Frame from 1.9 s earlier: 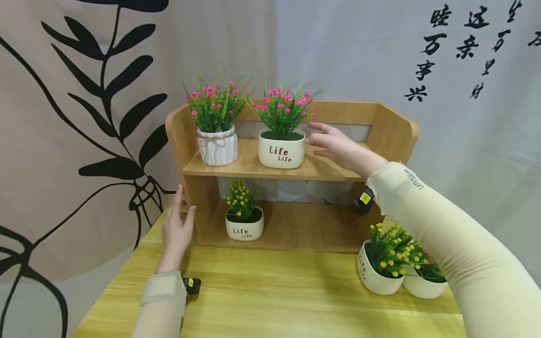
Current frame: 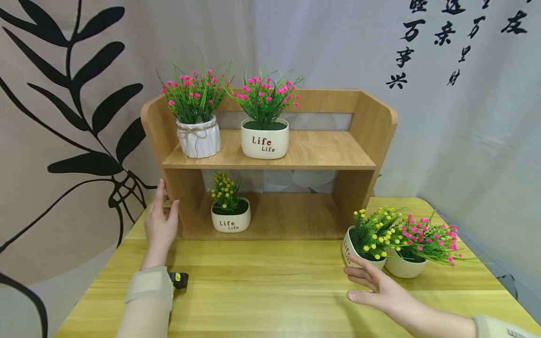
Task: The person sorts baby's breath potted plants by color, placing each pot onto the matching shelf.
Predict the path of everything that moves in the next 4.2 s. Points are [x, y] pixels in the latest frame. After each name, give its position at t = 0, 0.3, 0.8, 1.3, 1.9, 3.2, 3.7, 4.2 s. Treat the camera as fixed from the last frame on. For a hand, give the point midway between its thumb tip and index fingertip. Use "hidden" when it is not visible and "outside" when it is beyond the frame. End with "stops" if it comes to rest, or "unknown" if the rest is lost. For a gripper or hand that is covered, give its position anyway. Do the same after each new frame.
yellow flowers in oval white Life pot: [369, 241] [369, 241] [369, 241] [369, 243] [368, 242] [363, 237] [359, 231] [346, 236]
right hand: [344, 272] [363, 269] [374, 262] [368, 255] [360, 252] [352, 242] [347, 236] [334, 244]

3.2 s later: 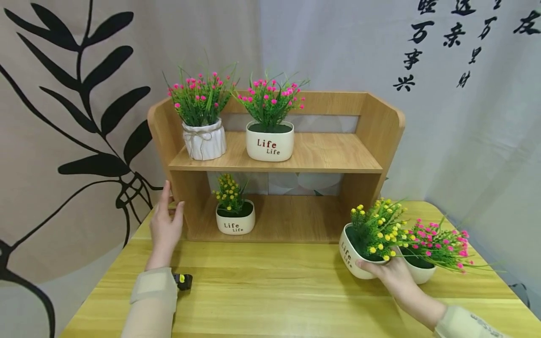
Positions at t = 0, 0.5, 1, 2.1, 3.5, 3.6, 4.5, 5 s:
yellow flowers in oval white Life pot: [369, 241] [364, 234] [351, 240] [309, 238] [287, 219] [288, 219] [289, 208] [289, 207]
right hand: [358, 247] [353, 241] [339, 248] [303, 248] [281, 226] [281, 225] [297, 214] [298, 213]

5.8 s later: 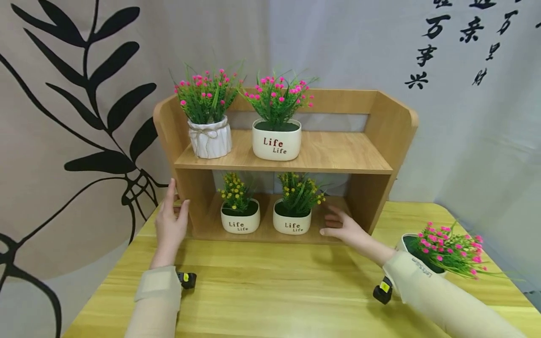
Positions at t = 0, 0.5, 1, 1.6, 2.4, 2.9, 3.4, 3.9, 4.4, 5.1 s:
leaning pink flowers in oval white Life pot: [434, 253] [434, 253] [434, 253] [434, 253] [434, 253] [422, 253] [412, 254] [406, 250] [409, 244] [409, 245]
right hand: [320, 217] [351, 226] [440, 175] [523, 201] [462, 262] unknown

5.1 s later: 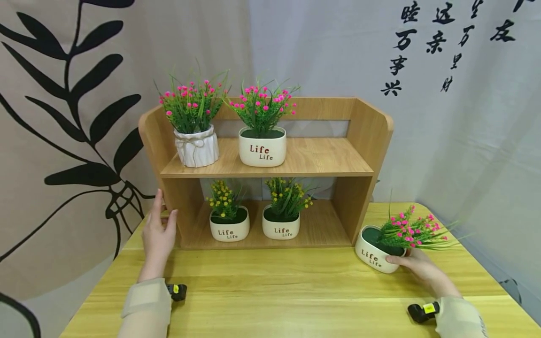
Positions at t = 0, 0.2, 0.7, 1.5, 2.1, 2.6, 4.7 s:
leaning pink flowers in oval white Life pot: [391, 241] [391, 241] [391, 240] [391, 236] [380, 237] [369, 241] [342, 154]
right hand: [383, 249] [383, 247] [381, 249] [383, 247] [380, 247] [370, 251] [334, 161]

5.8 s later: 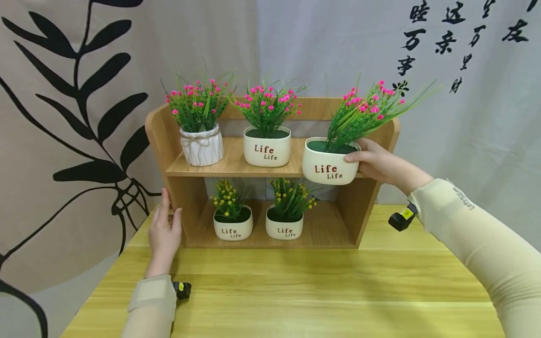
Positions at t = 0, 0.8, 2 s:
leaning pink flowers in oval white Life pot: [340, 141] [336, 134] [333, 130]
right hand: [332, 151] [339, 139] [365, 137]

